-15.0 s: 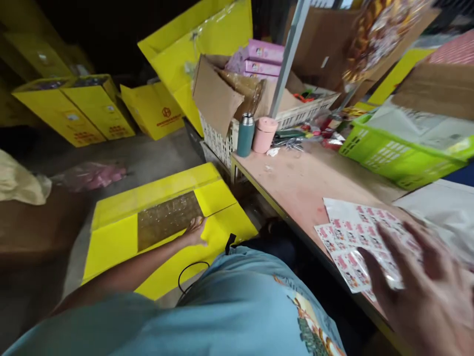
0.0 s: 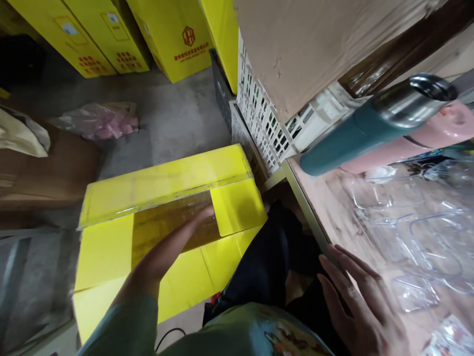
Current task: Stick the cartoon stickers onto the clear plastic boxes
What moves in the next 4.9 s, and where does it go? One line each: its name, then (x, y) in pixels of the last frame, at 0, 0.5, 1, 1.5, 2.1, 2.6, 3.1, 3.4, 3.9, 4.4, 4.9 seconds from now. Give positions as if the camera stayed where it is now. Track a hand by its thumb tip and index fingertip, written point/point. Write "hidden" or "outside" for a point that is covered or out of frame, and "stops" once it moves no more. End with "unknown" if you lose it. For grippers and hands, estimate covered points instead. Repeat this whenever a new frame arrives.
bunch of clear plastic boxes: hidden hidden (218, 256) outside outside stops
right hand: (325, 283)/(325, 260) (327, 294)/(325, 271) outside outside outside outside outside outside outside outside unknown

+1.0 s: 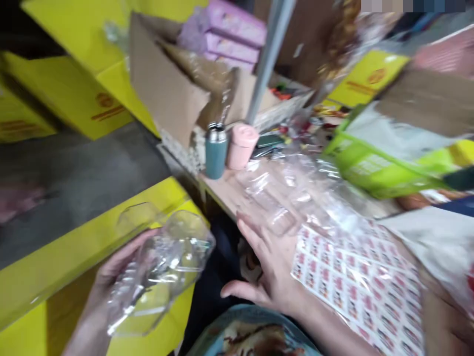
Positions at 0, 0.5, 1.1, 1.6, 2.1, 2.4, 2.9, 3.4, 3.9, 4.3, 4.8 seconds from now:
partly used cartoon sticker sheet: (344, 277) (344, 277) (344, 277) (355, 305) (356, 294) (369, 258) (367, 264) (366, 290) (470, 332) (436, 326) (432, 352)
bunch of clear plastic boxes: (159, 272) (308, 176) (312, 174) stops
left hand: (157, 257)/(158, 232) (300, 168)/(308, 141) (292, 224)/(309, 212) (346, 310)/(357, 290) (369, 272)/(382, 262) (366, 266)/(371, 253) (374, 271)/(386, 260) (365, 260)/(379, 260) (463, 293)/(434, 277) (437, 308)/(417, 300) (418, 309)/(414, 309)
right hand: (234, 285)/(247, 224) (340, 196)/(366, 165) (381, 275)/(389, 255) (378, 322)/(365, 307) (382, 239)/(399, 244) (395, 235)/(405, 239) (378, 236)/(395, 238) (426, 248)/(423, 252) outside (441, 310)/(437, 304) (435, 306)/(423, 314)

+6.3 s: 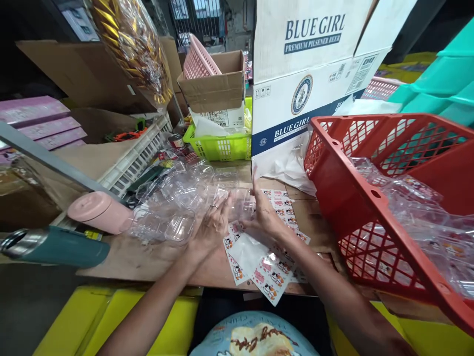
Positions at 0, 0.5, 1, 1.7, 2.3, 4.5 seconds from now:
partly used cartoon sticker sheet: (261, 261) (261, 261) (261, 261) (261, 261) (261, 261) (264, 247)
small clear plastic box: (240, 205) (252, 213) (254, 223) (252, 224) (252, 224) hidden
left hand: (223, 215)/(235, 193) (240, 230)/(243, 190) (247, 208)/(256, 218) (256, 233)/(256, 226) (258, 237)/(262, 231) (256, 226)/(254, 216)
right hand: (238, 218)/(253, 178) (254, 226)/(277, 182) (256, 244)/(259, 185) (289, 251)/(266, 230) (279, 246)/(262, 232) unknown

